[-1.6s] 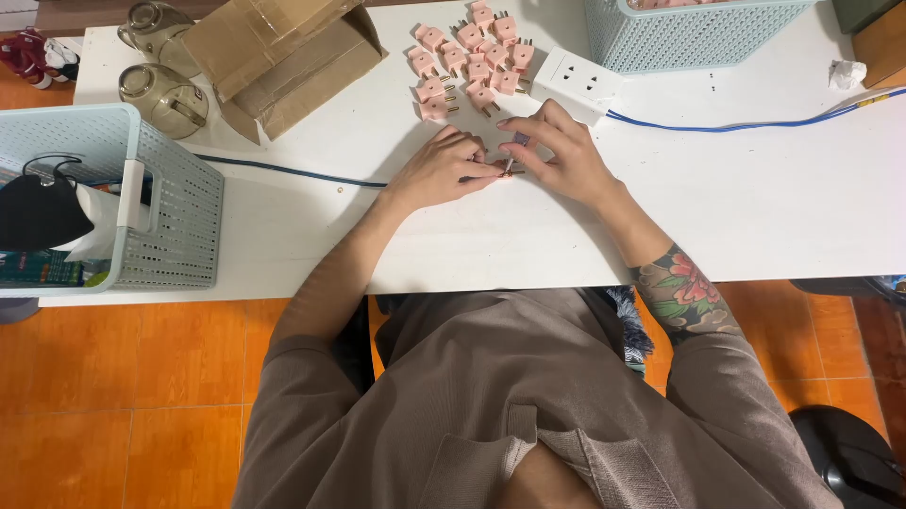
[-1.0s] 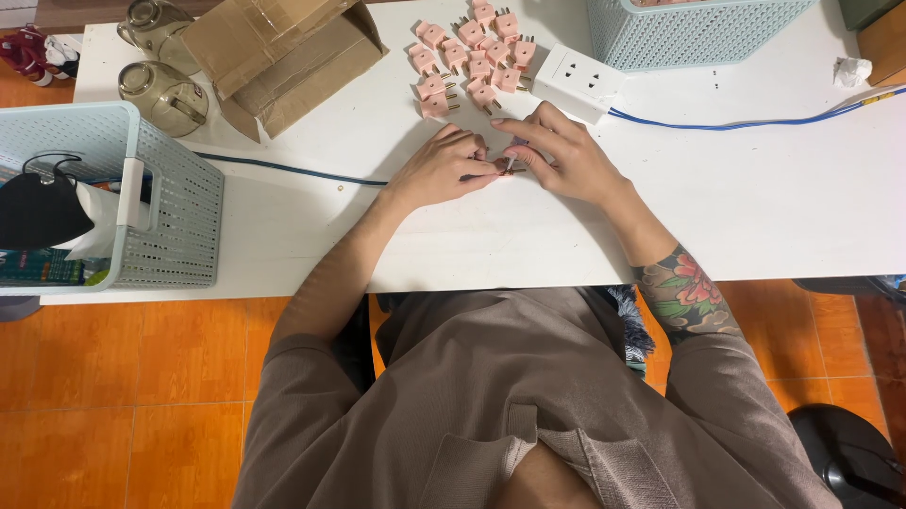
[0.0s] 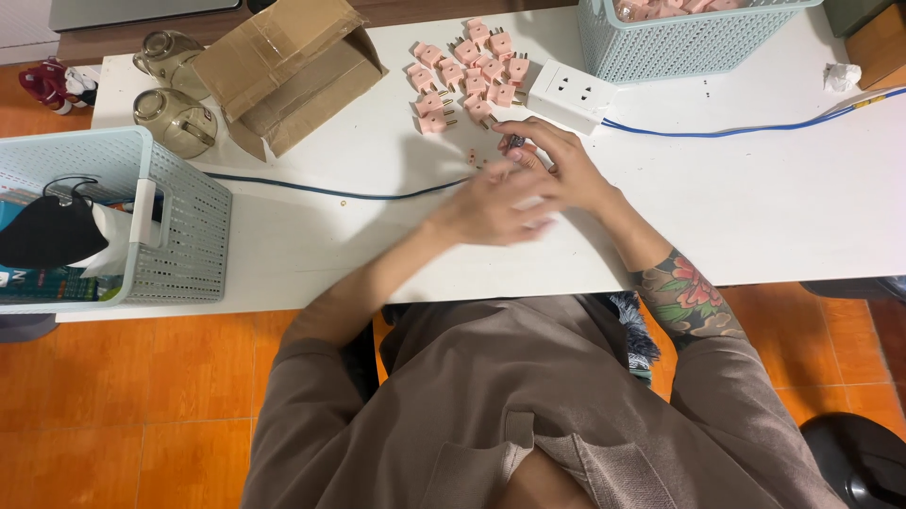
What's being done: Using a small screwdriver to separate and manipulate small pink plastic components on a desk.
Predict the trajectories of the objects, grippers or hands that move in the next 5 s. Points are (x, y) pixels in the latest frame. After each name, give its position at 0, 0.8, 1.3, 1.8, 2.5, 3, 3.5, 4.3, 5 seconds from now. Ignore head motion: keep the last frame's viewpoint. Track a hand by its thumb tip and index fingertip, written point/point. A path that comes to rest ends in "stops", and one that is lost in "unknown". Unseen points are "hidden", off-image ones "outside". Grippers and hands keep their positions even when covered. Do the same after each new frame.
small clear-handled screwdriver: (511, 146) (509, 161) stops
left hand: (557, 224)/(565, 210) (635, 266)/(658, 270) (631, 259)/(649, 257) (552, 232)/(550, 223) (509, 198)/(494, 164) (501, 190)/(487, 174) (504, 193)/(482, 173) (504, 185)/(492, 171) (505, 184)/(494, 177)
right hand: (512, 152)/(498, 131) (504, 161)/(487, 143) (505, 157)/(488, 139) (498, 169)/(482, 148) (509, 160)/(497, 143) (510, 156)/(498, 142) (512, 151)/(495, 131) (508, 156)/(498, 141) (509, 156)/(499, 139)

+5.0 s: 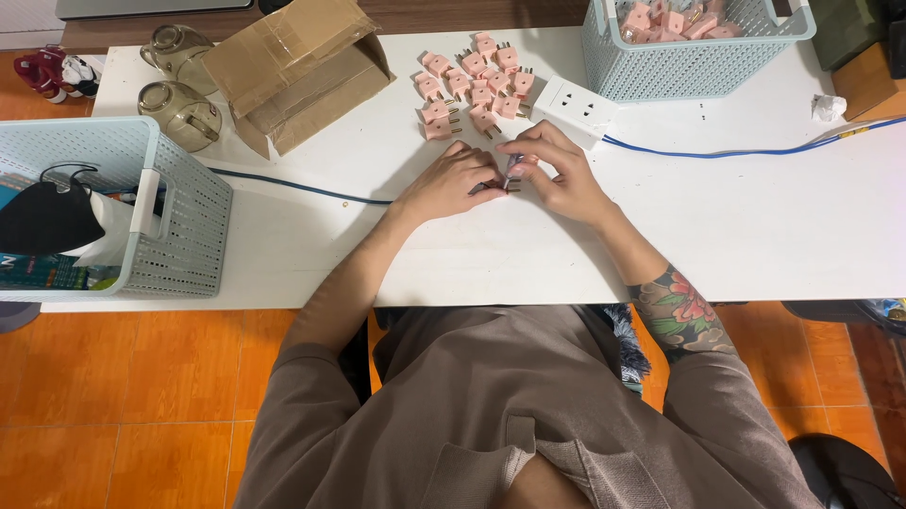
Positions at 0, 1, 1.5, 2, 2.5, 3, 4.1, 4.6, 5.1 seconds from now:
small clear-handled screwdriver: (511, 167) (511, 167) (512, 167) (512, 170) (553, 122) (520, 180) stops
left hand: (505, 193)/(494, 186) (503, 195)/(493, 185) (503, 194)/(493, 184) (505, 194)/(495, 183) (492, 192)/(485, 169) (486, 197)/(480, 180) (480, 187)/(479, 179) stops
right hand: (512, 166)/(504, 149) (515, 161)/(499, 149) (513, 166)/(501, 153) (506, 173)/(499, 154) (558, 124)/(548, 98) (498, 191)/(512, 186) (497, 198)/(505, 176) stops

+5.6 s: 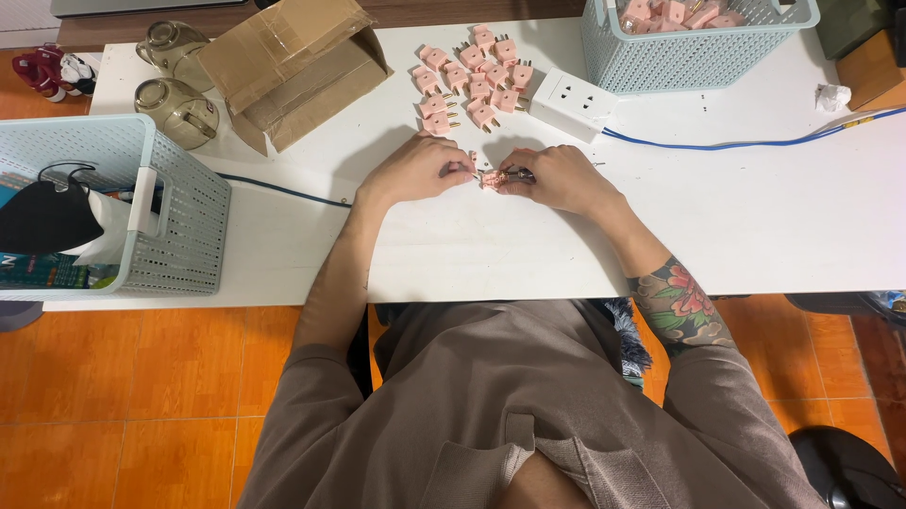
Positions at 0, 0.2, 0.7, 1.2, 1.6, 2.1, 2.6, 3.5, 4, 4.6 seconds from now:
small clear-handled screwdriver: (518, 173) (518, 173) (519, 175) (519, 176) (518, 175) (518, 172) (521, 172) (540, 118) (532, 123) (523, 134)
dark blue cable with stripped ends: (327, 201) (324, 202) (325, 201) (307, 180) (320, 182) (336, 181) stops
left hand: (466, 179)/(469, 176) (456, 161)/(462, 151) (433, 173)/(438, 157) (424, 186)/(434, 175) (440, 187)/(442, 192) (458, 176)/(455, 148) (478, 169)/(469, 161) (504, 185)/(491, 176) stops
right hand: (497, 190)/(504, 172) (497, 190)/(505, 170) (499, 188)/(505, 169) (500, 189)/(505, 170) (499, 189)/(504, 169) (503, 194)/(510, 165) (504, 193)/(510, 166) (529, 121)/(533, 100) (525, 124)/(534, 91) (518, 133)/(525, 103)

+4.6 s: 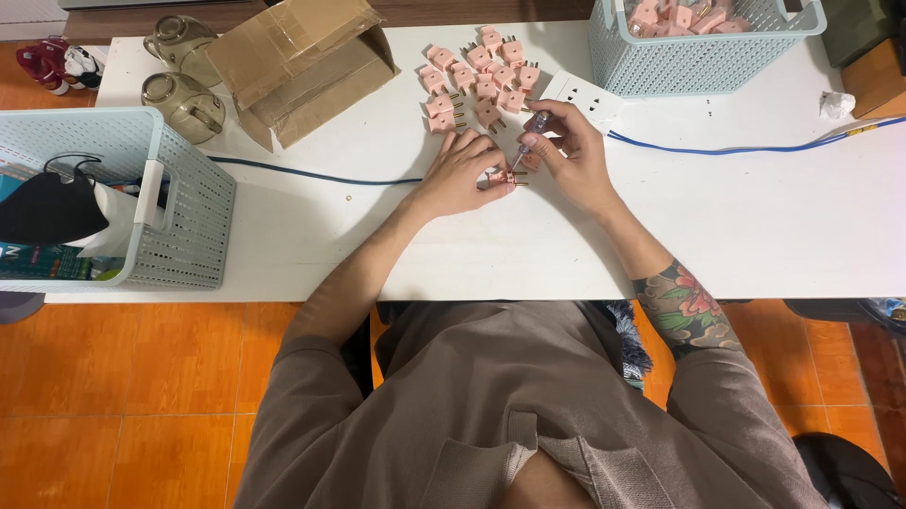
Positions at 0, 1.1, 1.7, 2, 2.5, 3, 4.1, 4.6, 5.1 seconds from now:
small clear-handled screwdriver: (531, 136) (525, 144) (522, 149) (520, 152) stops
right hand: (526, 135)/(534, 106) (518, 144)/(526, 123) (518, 152)/(512, 124) (514, 158)/(508, 133) (529, 142)/(515, 128) (514, 153)/(514, 140) (528, 147)/(511, 130) (516, 153)/(513, 137) (518, 150)/(511, 134)

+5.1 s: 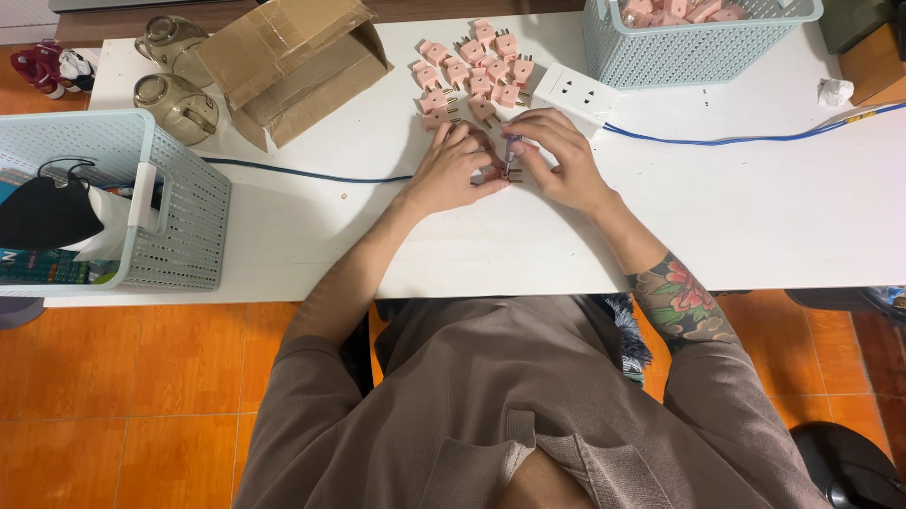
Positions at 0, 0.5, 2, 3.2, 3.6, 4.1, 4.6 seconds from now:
small clear-handled screwdriver: (510, 150) (540, 113) (526, 128) stops
pink plug body with prongs: (500, 175) (495, 177) (476, 121) (500, 144) (500, 147) (489, 130) (456, 102)
pink plug cover: hidden (524, 152) hidden (502, 140) (500, 143) (491, 127) (458, 99)
left hand: (501, 184)/(489, 172) (505, 188)/(498, 171) (483, 136)/(474, 111) (499, 162)/(508, 138) (501, 173)/(506, 131) (488, 131)/(494, 110) (451, 102)/(453, 81)
right hand: (512, 144)/(505, 128) (549, 104)/(556, 91) (522, 156)/(524, 154) (503, 155)/(495, 125) (494, 159)/(496, 129) (493, 156)/(501, 110) (490, 163)/(485, 155)

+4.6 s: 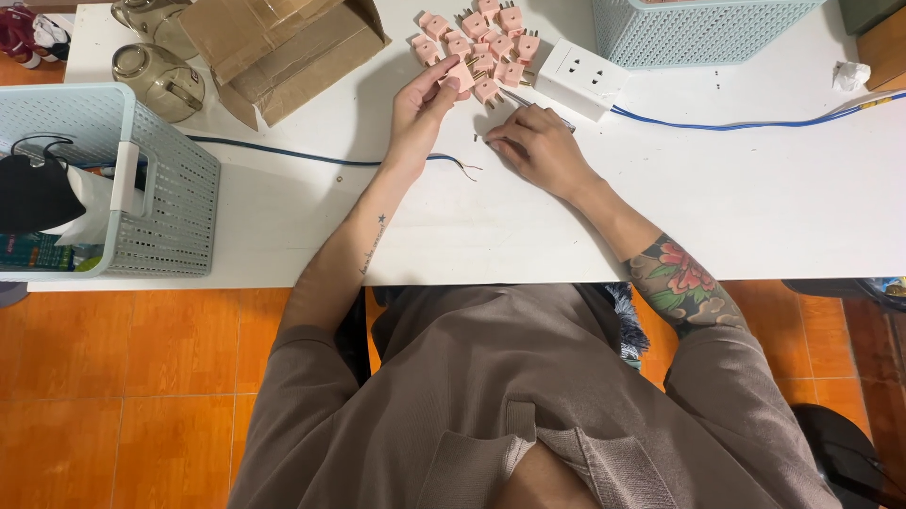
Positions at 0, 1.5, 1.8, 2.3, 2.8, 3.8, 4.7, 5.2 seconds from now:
pink plug body with prongs: (459, 79) (492, 116) (490, 119) (496, 111) (455, 64) (475, 96) (490, 110) (501, 113)
pink plug cover: (460, 76) (492, 112) (490, 117) (496, 111) (455, 63) (475, 94) (492, 110) (502, 113)
small dark screw: (476, 137) (476, 137) (476, 137) (476, 137) (476, 137) (489, 123) hidden hidden
left hand: (453, 79)/(455, 57) (498, 126)/(503, 98) (498, 129)/(502, 100) (496, 121)/(504, 91) (460, 79)/(452, 56) (465, 86)/(472, 87) (493, 111)/(494, 107) (496, 115)/(497, 108)
right hand: (493, 145)/(487, 137) (501, 126)/(506, 122) (502, 128)/(508, 123) (499, 119)/(502, 103) (500, 113)/(486, 106) (490, 130)/(494, 123) (495, 121)/(502, 117) (497, 119)/(523, 95)

